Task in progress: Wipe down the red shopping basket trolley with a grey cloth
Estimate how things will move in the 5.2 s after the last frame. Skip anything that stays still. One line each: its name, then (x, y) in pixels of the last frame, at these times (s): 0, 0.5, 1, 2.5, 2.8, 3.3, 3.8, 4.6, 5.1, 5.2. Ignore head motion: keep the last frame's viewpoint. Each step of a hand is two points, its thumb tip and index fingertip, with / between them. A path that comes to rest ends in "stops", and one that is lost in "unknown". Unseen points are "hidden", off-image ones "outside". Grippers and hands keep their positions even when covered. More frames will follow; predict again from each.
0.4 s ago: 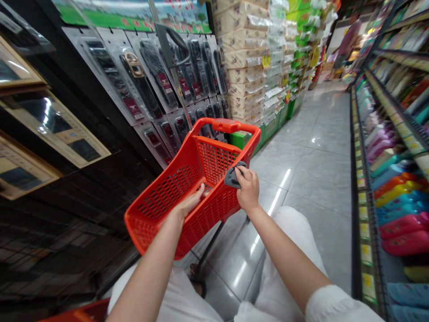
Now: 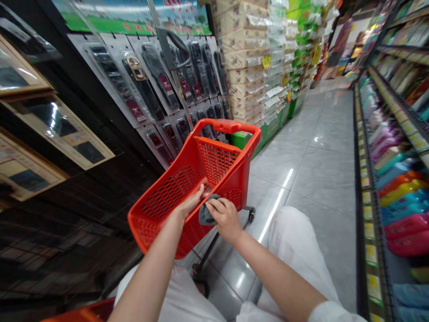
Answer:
red shopping basket trolley: (194, 186) (192, 194) (187, 192) (186, 189) (186, 188) (187, 187) (185, 184) (186, 185) (189, 183) (190, 183)
grey cloth: (208, 211) (260, 159) (246, 157) (228, 175) (224, 182) (203, 211) (225, 176) (237, 191) (236, 189) (236, 195)
left hand: (207, 183)/(215, 201) (208, 185)/(215, 201) (218, 184)/(215, 196) (213, 175)/(210, 190) (211, 177)/(211, 193) (202, 174)/(210, 189) (206, 176)/(212, 191) (211, 180)/(211, 193) stops
right hand: (216, 211)/(205, 202) (260, 161)/(264, 147) (243, 157)/(247, 151) (229, 186)/(231, 165) (230, 194)/(225, 175) (212, 211)/(199, 201) (235, 185)/(224, 172) (233, 189)/(237, 181) (231, 192)/(239, 181) (232, 197)/(239, 187)

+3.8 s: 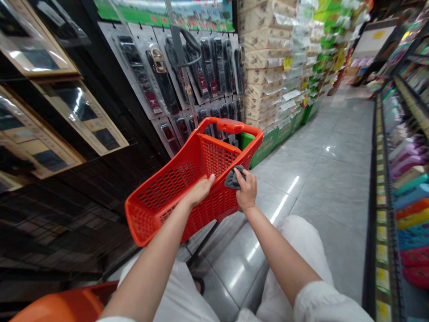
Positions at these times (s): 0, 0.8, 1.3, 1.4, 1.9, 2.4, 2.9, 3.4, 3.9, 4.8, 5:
red shopping basket trolley: (194, 181) (195, 181) (198, 180) (200, 180) (199, 179) (199, 179) (199, 182) (200, 179) (198, 179) (203, 177) (203, 177)
grey cloth: (234, 177) (244, 193) (242, 191) (242, 197) (233, 206) (237, 204) (244, 193) (233, 189) (213, 202) (233, 186) (237, 183)
left hand: (217, 175)/(220, 191) (221, 180)/(219, 193) (222, 179)/(221, 192) (223, 178)/(221, 191) (223, 175)/(222, 188) (223, 175)/(219, 189) (223, 176)/(222, 189) (222, 174)/(224, 188) (220, 170)/(225, 184) (232, 169)/(228, 183) (234, 168)/(232, 181)
right hand: (243, 187)/(234, 173) (240, 191)/(245, 183) (238, 193)/(246, 184) (238, 198)/(246, 189) (230, 207)/(232, 202) (229, 208)/(231, 204) (242, 187)/(243, 184) (235, 200)/(232, 184) (224, 207)/(213, 193) unknown

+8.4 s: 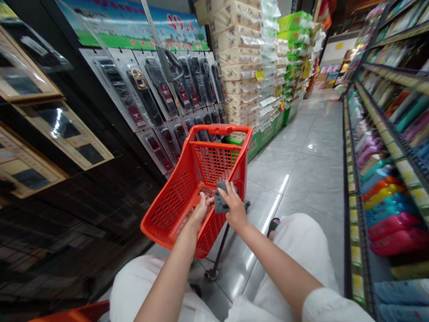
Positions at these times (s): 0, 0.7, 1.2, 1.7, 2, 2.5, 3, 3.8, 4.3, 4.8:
red shopping basket trolley: (199, 188) (203, 186) (205, 183) (206, 183) (206, 183) (206, 182) (208, 180) (207, 183) (209, 184) (212, 185)
grey cloth: (222, 198) (231, 187) (233, 203) (225, 210) (240, 196) (248, 195) (245, 198) (236, 208) (236, 203) (244, 199)
left hand: (206, 191)/(224, 194) (213, 190)/(228, 199) (215, 193)/(225, 199) (223, 196)/(225, 196) (222, 197)/(224, 196) (224, 197)/(224, 196) stops
right hand: (229, 208)/(217, 191) (234, 196)/(230, 179) (236, 211)/(231, 196) (225, 222)/(225, 201) (236, 197)/(241, 188) (244, 192)/(246, 185) (240, 202)/(241, 195) (230, 208)/(234, 201) (230, 205)/(236, 196) (239, 201)/(240, 193)

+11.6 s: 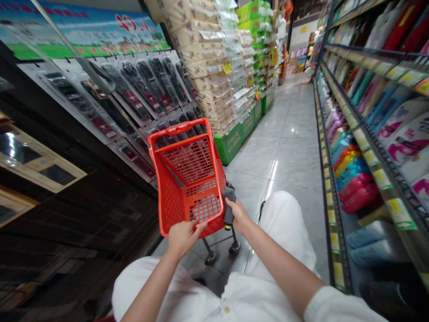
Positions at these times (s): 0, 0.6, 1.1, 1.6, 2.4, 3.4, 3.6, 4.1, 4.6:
red shopping basket trolley: (189, 181) (191, 177) (197, 172) (198, 170) (199, 168) (203, 166) (203, 167) (204, 168) (198, 168)
grey cloth: (229, 204) (235, 205) (243, 201) (243, 200) (245, 182) (240, 183) (250, 166) (255, 163) (247, 162)
left hand: (205, 222)/(196, 231) (213, 214)/(204, 225) (225, 201)/(217, 213) (226, 199)/(217, 210) (225, 188)/(223, 206) (228, 202)/(219, 204) (232, 203)/(223, 206) (245, 204)/(241, 200) (230, 193)/(219, 193)
right hand: (225, 199)/(223, 197) (233, 201)/(231, 198) (240, 200)/(241, 195) (240, 198)/(241, 191) (241, 183)/(242, 177) (243, 189)/(238, 177) (253, 175)/(248, 166) (260, 170)/(253, 160) (253, 166)/(246, 160)

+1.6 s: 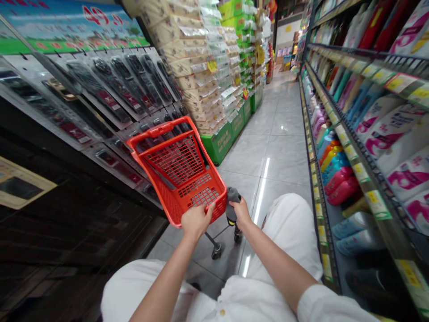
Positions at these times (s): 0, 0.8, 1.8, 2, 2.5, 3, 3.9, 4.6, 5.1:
red shopping basket trolley: (183, 174) (184, 172) (188, 170) (189, 170) (190, 171) (184, 172) (177, 168) (182, 171) (186, 171)
grey cloth: (232, 201) (233, 183) (228, 185) (237, 167) (243, 164) (236, 162) (234, 155) (230, 157) (232, 162)
left hand: (213, 202)/(206, 214) (212, 192)/(211, 210) (216, 206)/(207, 208) (220, 206)/(211, 210) (233, 206)/(229, 203) (218, 196)/(207, 196) (218, 186)/(210, 189) (217, 190)/(207, 192) (218, 192)/(206, 194)
right hand: (229, 200)/(230, 193) (229, 185)/(230, 178) (232, 191)/(226, 178) (241, 175)/(236, 167) (248, 170)/(241, 160) (242, 166)/(234, 161) (240, 159)/(230, 153) (237, 159)/(227, 154) (238, 168)/(229, 161)

